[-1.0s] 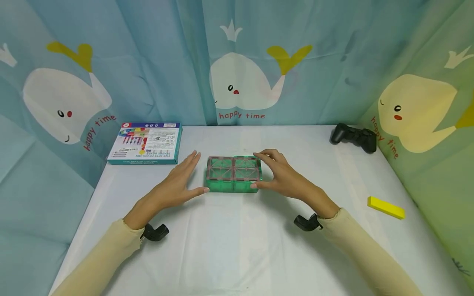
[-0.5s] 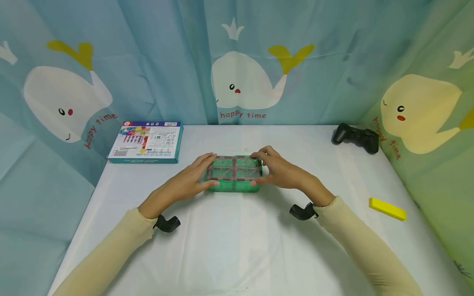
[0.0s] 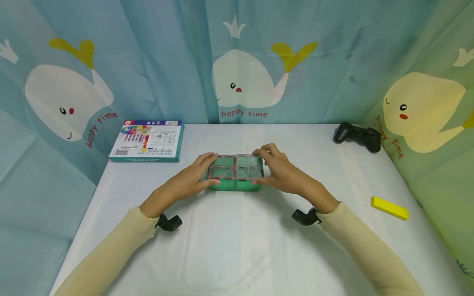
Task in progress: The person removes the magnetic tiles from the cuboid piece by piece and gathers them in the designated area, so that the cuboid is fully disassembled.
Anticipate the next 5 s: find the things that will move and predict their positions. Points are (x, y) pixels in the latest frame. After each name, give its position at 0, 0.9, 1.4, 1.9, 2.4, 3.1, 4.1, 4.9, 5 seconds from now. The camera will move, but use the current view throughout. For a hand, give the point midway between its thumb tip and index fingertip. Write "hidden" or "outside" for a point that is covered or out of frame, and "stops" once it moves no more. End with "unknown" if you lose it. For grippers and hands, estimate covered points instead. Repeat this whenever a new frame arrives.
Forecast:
pink square magnetic tile: (250, 167) (323, 151) (329, 151) stops
green square magnetic tile: (261, 173) (261, 173) (261, 173) (261, 173) (261, 172) (265, 173) (300, 147) stops
right hand: (262, 168) (337, 151) (343, 154) (311, 150) (269, 162) (275, 164) (315, 139) stops

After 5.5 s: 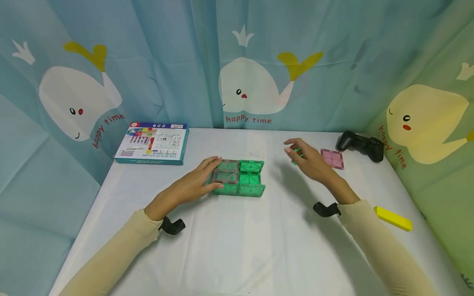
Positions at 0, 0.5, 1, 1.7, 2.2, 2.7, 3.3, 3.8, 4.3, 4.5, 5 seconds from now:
green square magnetic tile: (252, 190) (250, 190) (251, 190) (278, 150) (276, 154) stops
green square magnetic tile: (252, 167) (252, 167) (252, 167) (252, 167) (252, 167) (252, 167) (251, 167) (250, 168) (267, 161) (276, 167) (282, 181)
right hand: (293, 148) (265, 190) (266, 192) (294, 143) (289, 146) (288, 146) (266, 167) (265, 167) (282, 157) (291, 159) (295, 172)

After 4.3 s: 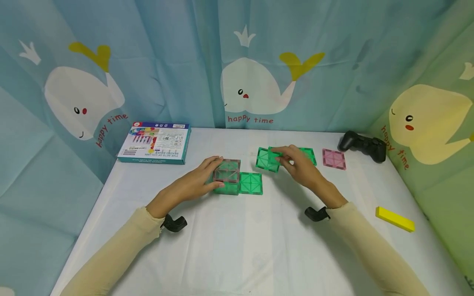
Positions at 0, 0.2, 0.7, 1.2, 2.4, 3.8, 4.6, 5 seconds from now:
green square magnetic tile: (268, 160) (277, 166) (284, 180) stops
green square magnetic tile: (251, 183) (251, 183) (251, 183) (251, 183) (251, 184) (313, 180) stops
right hand: (284, 156) (292, 159) (297, 172) (294, 175) (261, 185) (324, 186) (258, 163) (242, 164)

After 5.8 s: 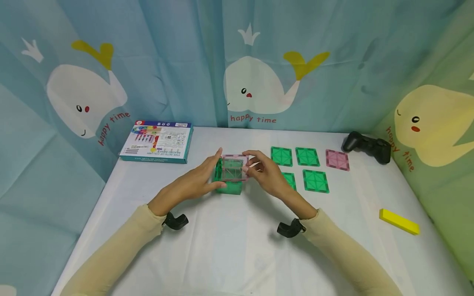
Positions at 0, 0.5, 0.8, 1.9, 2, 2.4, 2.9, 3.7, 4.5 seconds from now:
pink square magnetic tile: (235, 168) (297, 159) (336, 168) (344, 186) (348, 188) stops
green square magnetic tile: (230, 188) (230, 188) (230, 188) (230, 188) (230, 188) (230, 188) (228, 188) (228, 188) (270, 194)
right hand: (252, 161) (314, 151) (350, 161) (357, 173) (347, 169) (294, 167) (242, 188) (242, 189) (284, 189)

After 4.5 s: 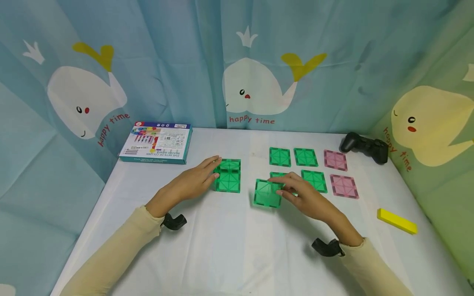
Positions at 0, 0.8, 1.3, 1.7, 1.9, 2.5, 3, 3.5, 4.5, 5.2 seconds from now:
green square magnetic tile: (268, 194) (286, 211) stops
green square magnetic tile: (230, 165) (230, 165) (230, 165) (230, 165) (230, 165) (228, 169) (243, 158) (282, 161) (323, 215) (322, 213)
right hand: (282, 188) (298, 203) (286, 190) (253, 171) (246, 167) (242, 167) (254, 158) (298, 158) (334, 204) (310, 191)

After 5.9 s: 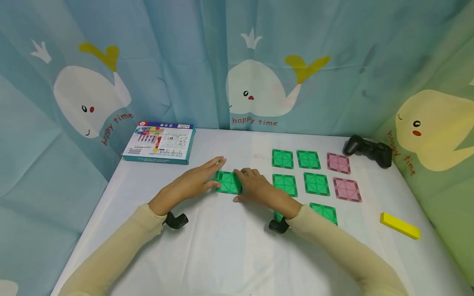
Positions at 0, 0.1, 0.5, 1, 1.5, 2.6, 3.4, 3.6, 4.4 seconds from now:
green square magnetic tile: (230, 183) (230, 183) (231, 182) (248, 179) (316, 193) (358, 218) stops
green square magnetic tile: (217, 176) (217, 176) (218, 176) (219, 177) hidden (218, 177) (218, 176) (217, 177) (230, 182)
right hand: (243, 184) (241, 183) (243, 182) (261, 179) (328, 195) (370, 224) (262, 180) (234, 179) (243, 182)

